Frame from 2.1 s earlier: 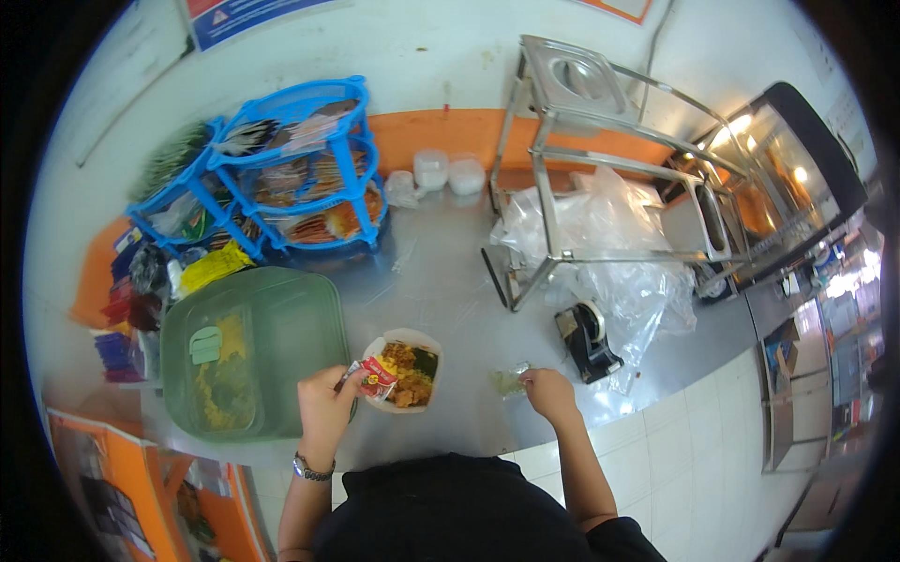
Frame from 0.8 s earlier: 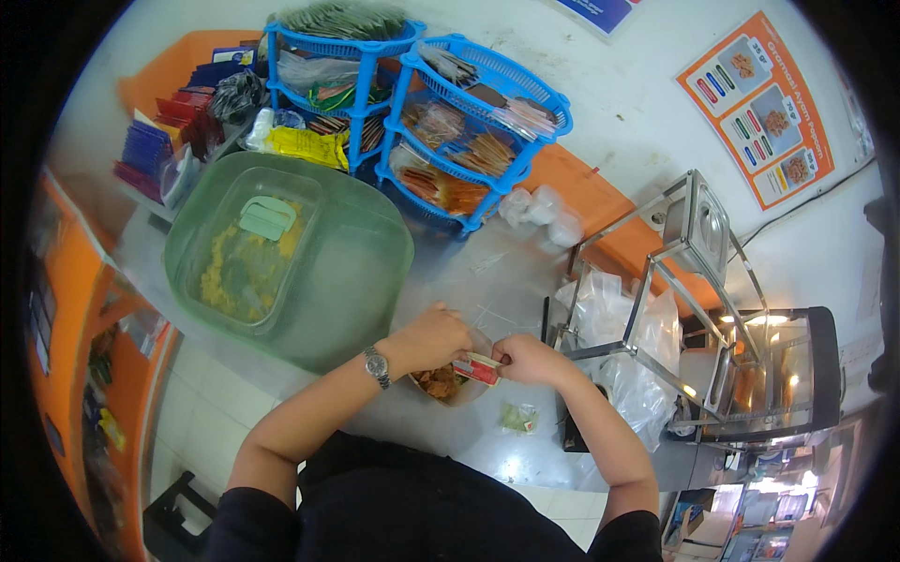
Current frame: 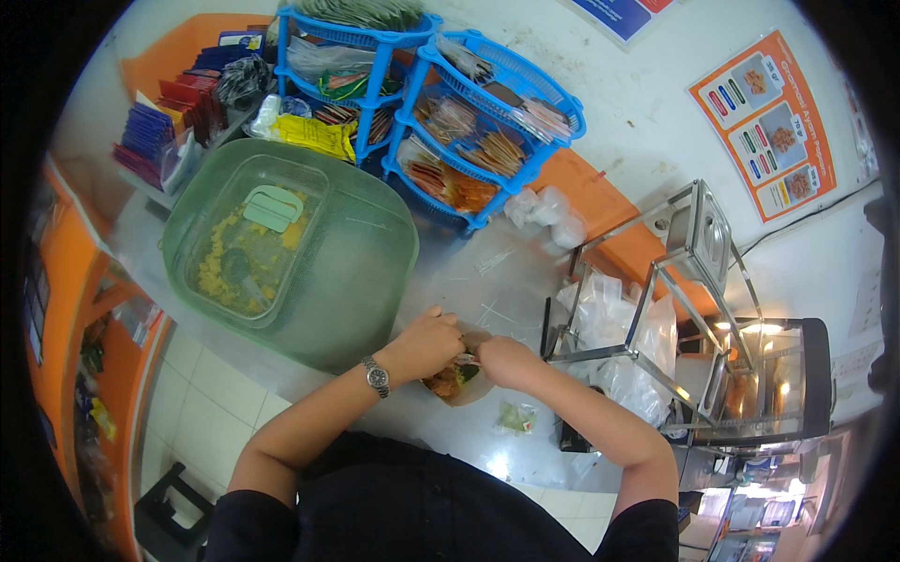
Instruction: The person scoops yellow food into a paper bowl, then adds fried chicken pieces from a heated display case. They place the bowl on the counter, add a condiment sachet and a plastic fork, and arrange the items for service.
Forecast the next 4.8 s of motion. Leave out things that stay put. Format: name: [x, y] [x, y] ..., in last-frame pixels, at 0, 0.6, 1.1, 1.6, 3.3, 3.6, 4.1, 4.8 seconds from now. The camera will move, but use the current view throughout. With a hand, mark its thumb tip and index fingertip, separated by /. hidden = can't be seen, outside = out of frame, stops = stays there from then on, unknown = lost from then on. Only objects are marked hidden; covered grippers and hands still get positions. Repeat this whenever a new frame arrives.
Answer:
right hand: [491, 365]/[489, 366] [484, 367]/[481, 367] [478, 367]/[478, 367] [497, 370]/[493, 369] [478, 363]/[473, 350] [476, 359]/[477, 361] [473, 362]/[472, 364] [471, 357]/[468, 351]

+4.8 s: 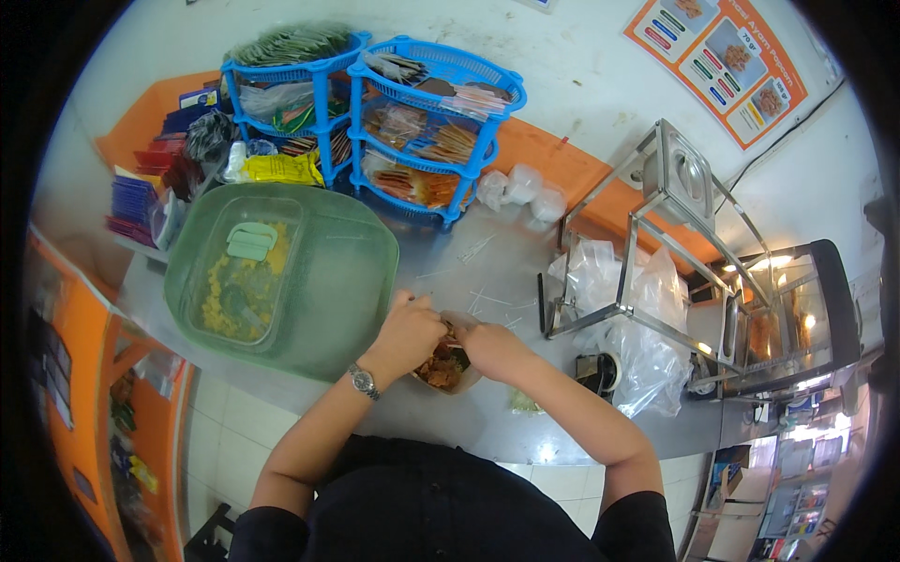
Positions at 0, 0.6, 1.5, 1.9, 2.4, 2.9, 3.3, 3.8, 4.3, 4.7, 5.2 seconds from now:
red and white condiment sachets: hidden hidden [450, 339] [465, 339] [468, 350] [488, 360] [487, 354] [486, 350] [485, 352] [488, 348] [476, 354]
left hand: [433, 337]/[433, 340] [433, 347]/[435, 349] [396, 341]/[402, 335] [388, 352]/[398, 344] [471, 379]/[473, 385] [477, 384]/[480, 399] [492, 379]/[494, 395] [491, 374]/[498, 393] [489, 373]/[498, 389] [481, 362]/[495, 368] [467, 366]/[478, 383]
right hand: [465, 345]/[463, 340] [462, 349]/[463, 353] [465, 344]/[467, 340] [471, 346]/[474, 348] [465, 368]/[468, 363] [473, 370]/[472, 374] [481, 359]/[485, 368] [476, 361]/[481, 366] [485, 360]/[490, 367] [485, 366]/[485, 364] [486, 350]/[488, 352]

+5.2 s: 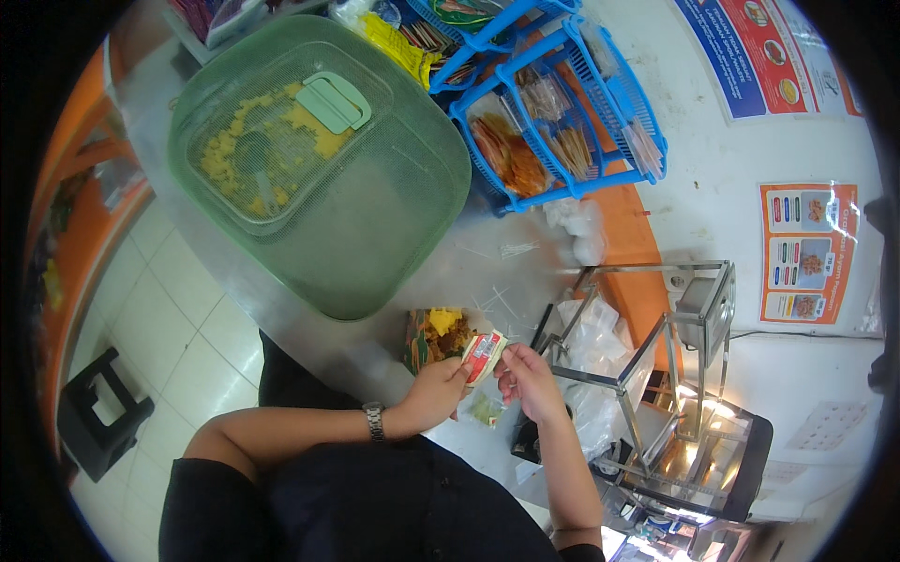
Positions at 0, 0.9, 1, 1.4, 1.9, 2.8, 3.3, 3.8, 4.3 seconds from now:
red and white condiment sachets: [482, 357] [479, 361] [476, 360] [471, 359] [470, 350] [469, 352] [502, 366] [506, 395] [508, 417]
left hand: [469, 365]/[470, 384] [477, 375]/[483, 382] [474, 374]/[481, 379] [472, 373]/[475, 381] [469, 375]/[476, 372] [473, 368]/[477, 370] [411, 402]/[418, 413] [376, 350]/[382, 318] [428, 303]/[429, 297]
right hand: [495, 359]/[494, 360] [479, 357]/[478, 362] [478, 358]/[476, 362] [470, 355]/[470, 368] [466, 354]/[466, 366] [472, 353]/[476, 349] [508, 359]/[504, 351] [498, 390]/[500, 377] [439, 364]/[458, 343]

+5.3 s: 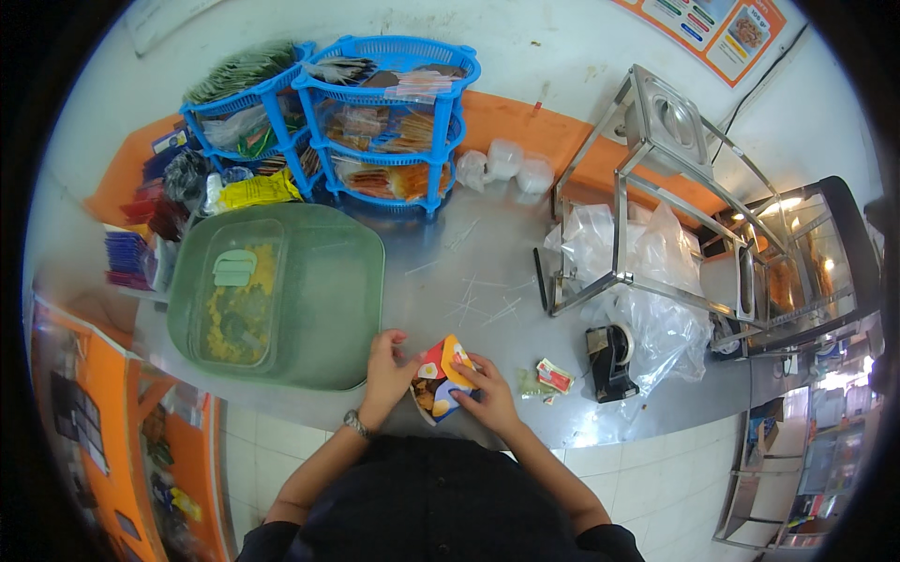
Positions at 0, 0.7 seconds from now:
left hand: [421, 360]/[409, 336] [431, 407]/[424, 391]

